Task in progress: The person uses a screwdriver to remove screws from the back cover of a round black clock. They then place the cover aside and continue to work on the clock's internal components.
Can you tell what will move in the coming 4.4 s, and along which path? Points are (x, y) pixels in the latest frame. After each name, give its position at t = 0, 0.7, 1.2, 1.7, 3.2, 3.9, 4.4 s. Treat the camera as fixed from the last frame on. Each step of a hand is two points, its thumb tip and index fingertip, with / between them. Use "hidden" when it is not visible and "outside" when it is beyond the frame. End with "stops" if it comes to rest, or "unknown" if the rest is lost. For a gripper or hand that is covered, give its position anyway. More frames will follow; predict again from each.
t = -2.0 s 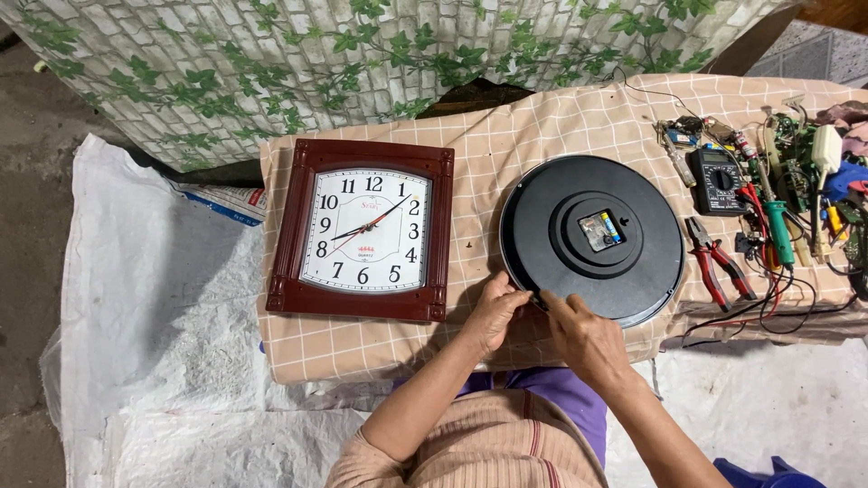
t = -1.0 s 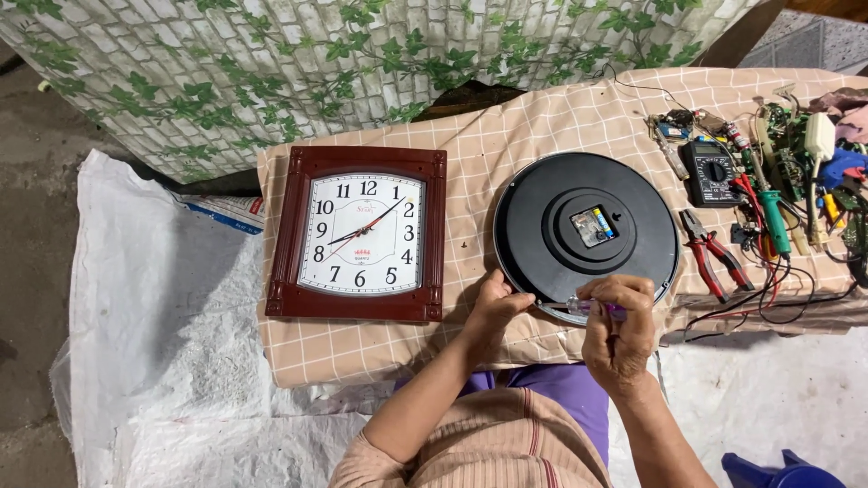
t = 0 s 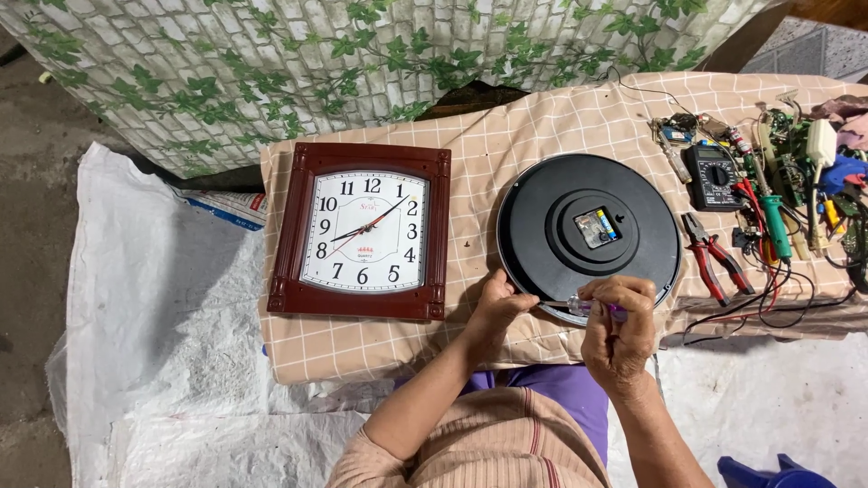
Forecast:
purple-handled screwdriver: (586, 308) (603, 312) (605, 313) (605, 314) (617, 331) (573, 323) (576, 323)
left hand: (541, 297)/(516, 260) (542, 302)/(508, 270) (516, 299)/(498, 269) (540, 309)/(543, 302) (538, 304)/(535, 303) (542, 316)/(533, 293) (545, 317)/(538, 293)
right hand: (601, 299)/(602, 303) (624, 307)/(626, 307) (636, 307)/(641, 307) (640, 308)/(643, 308) (640, 324)/(640, 322) (546, 314)/(536, 310) (544, 325)/(543, 322)

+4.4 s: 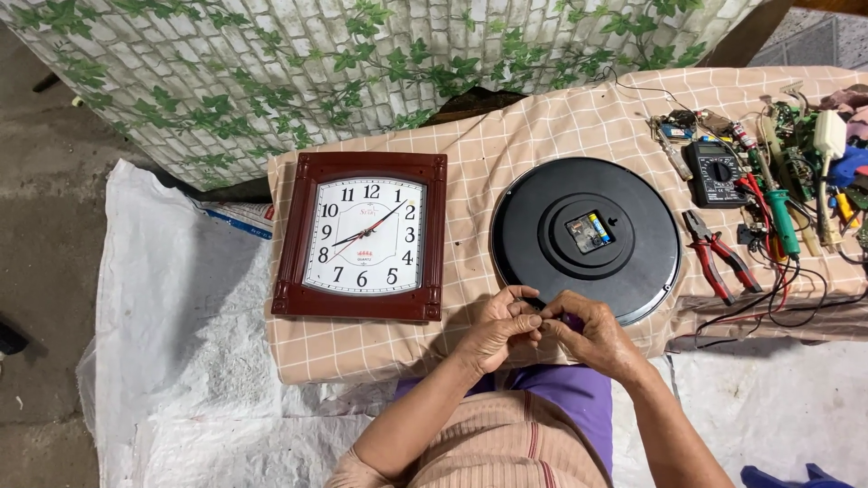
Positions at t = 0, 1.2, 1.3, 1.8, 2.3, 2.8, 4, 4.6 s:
round black clock: (586, 243) (586, 243) (586, 243) (586, 243) (586, 243) (586, 243) (594, 223) (582, 246)
purple-handled screwdriver: (571, 323) (578, 328) (578, 328) (585, 328) (601, 335) (609, 336) (615, 325) (619, 335)
left hand: (542, 317)/(536, 294) (423, 293)/(420, 255) (430, 292)/(427, 255) (472, 278)/(462, 244) (494, 242)/(487, 236) (491, 236)/(489, 239) (516, 217)/(499, 205) (502, 259)/(482, 247)
right hand: (539, 324)/(539, 322) (558, 326)/(559, 320) (558, 326)/(559, 321) (567, 325)/(563, 324) (581, 332)/(578, 332) (587, 330)/(585, 330) (586, 307)/(583, 308) (599, 330)/(594, 333)

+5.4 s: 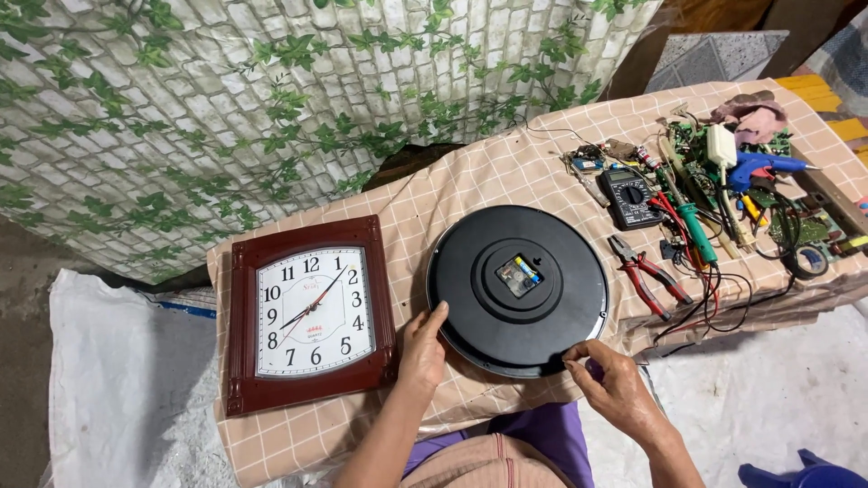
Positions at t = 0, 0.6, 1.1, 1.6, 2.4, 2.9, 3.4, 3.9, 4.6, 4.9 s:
round black clock: (517, 291) (519, 273) (519, 272) (519, 274) (517, 274) (511, 276) (519, 273) (516, 274) (510, 277) (509, 277)
purple-handled screwdriver: (595, 370) (599, 375) (525, 364) (561, 379) (565, 389) (540, 353) (495, 341) (482, 339) stops
left hand: (450, 306)/(422, 314) (456, 304)/(449, 277) (456, 310)/(441, 297) (464, 317)/(452, 284) (463, 326)/(456, 285) (453, 325)/(458, 287) (475, 334)/(454, 287) (476, 337)/(452, 285) (463, 336)/(448, 283) (464, 336)/(448, 287)
right hand: (570, 363)/(567, 366) (575, 366)/(573, 369) (506, 358)/(501, 350) (485, 349)/(483, 346) (482, 359)/(481, 347) (531, 344)/(509, 320) (504, 326)/(505, 328) (489, 325)/(491, 326) (504, 339)/(494, 317) (510, 344)/(502, 320)

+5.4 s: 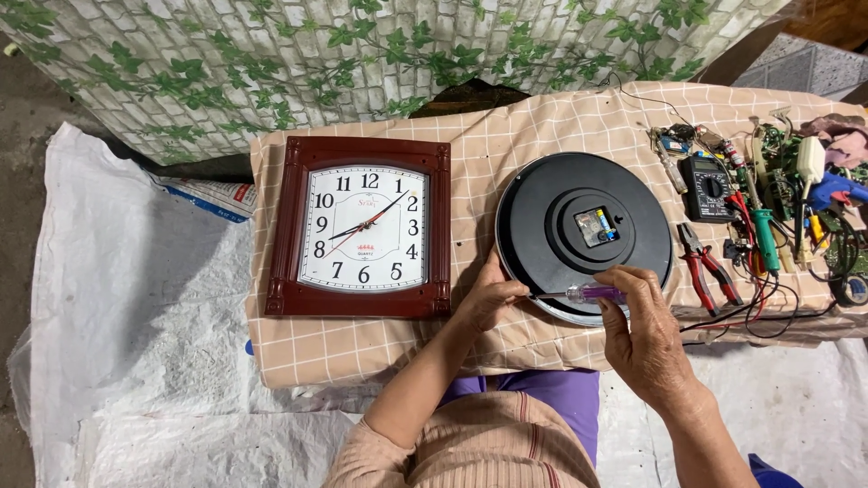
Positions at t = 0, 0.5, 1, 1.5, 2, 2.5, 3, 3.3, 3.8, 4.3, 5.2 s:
left hand: (526, 287)/(511, 237) (524, 288)/(513, 235) (526, 293)/(512, 235) (526, 292)/(511, 235) (530, 292)/(510, 235) (534, 295)/(508, 234) (531, 294)/(507, 232) (531, 294)/(508, 231) (532, 294)/(507, 234) (525, 287)/(501, 237) (521, 284)/(508, 256)
right hand: (606, 300)/(601, 276) (606, 302)/(601, 278) (604, 302)/(613, 279) (602, 299)/(608, 276) (602, 300)/(609, 278) (604, 307)/(609, 286) (606, 304)/(612, 283) (607, 303)/(613, 281) (602, 306)/(610, 282) (597, 305)/(604, 283) (602, 313)/(611, 292)

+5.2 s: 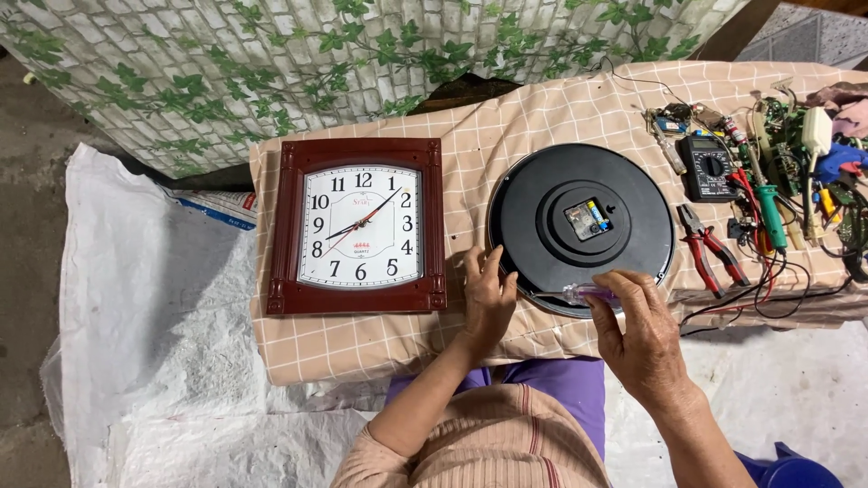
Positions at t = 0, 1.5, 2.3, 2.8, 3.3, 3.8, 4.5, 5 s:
purple-handled screwdriver: (579, 293) (585, 295) (622, 311) (609, 376) (589, 380) (581, 386) (594, 398) (599, 403)
left hand: (514, 275)/(502, 249) (532, 301)/(529, 291) (531, 296)/(529, 299) (547, 306)/(543, 303) (538, 306)/(541, 302) (533, 308)/(532, 306) (528, 296)/(525, 295) (528, 296)/(526, 295)
right hand: (590, 299)/(598, 278) (602, 299)/(611, 279) (655, 300)/(648, 289) (562, 302)/(558, 299) (548, 306)/(547, 308) (542, 308)/(539, 307) (557, 313)/(552, 300) (552, 317)/(546, 301)

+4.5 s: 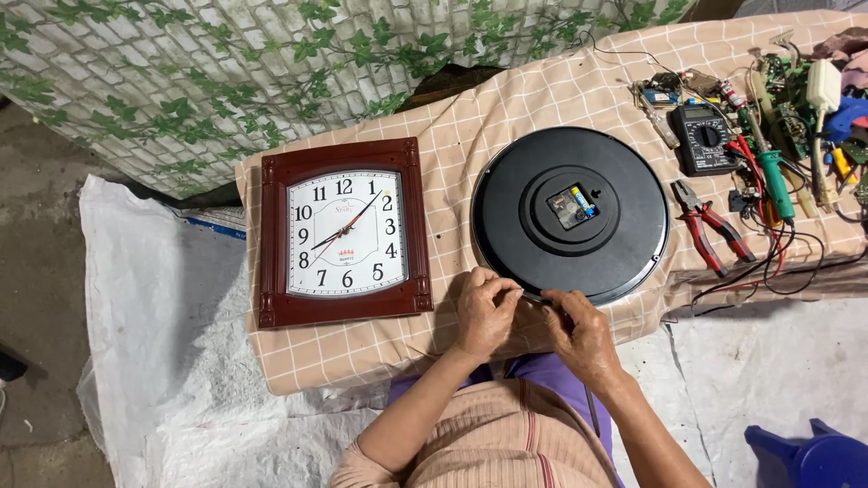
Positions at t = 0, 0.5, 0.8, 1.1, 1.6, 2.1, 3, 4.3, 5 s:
purple-handled screwdriver: (589, 393) (593, 398) hidden hidden hidden hidden (591, 314) (541, 284) (533, 286)
right hand: (547, 307)/(541, 294) (542, 311)/(535, 296) (545, 327)/(523, 292) (550, 326)/(526, 294) (546, 329)/(522, 289) (542, 326)/(529, 289) (613, 276)/(611, 265) (559, 253)/(553, 250) (545, 256)/(540, 253)

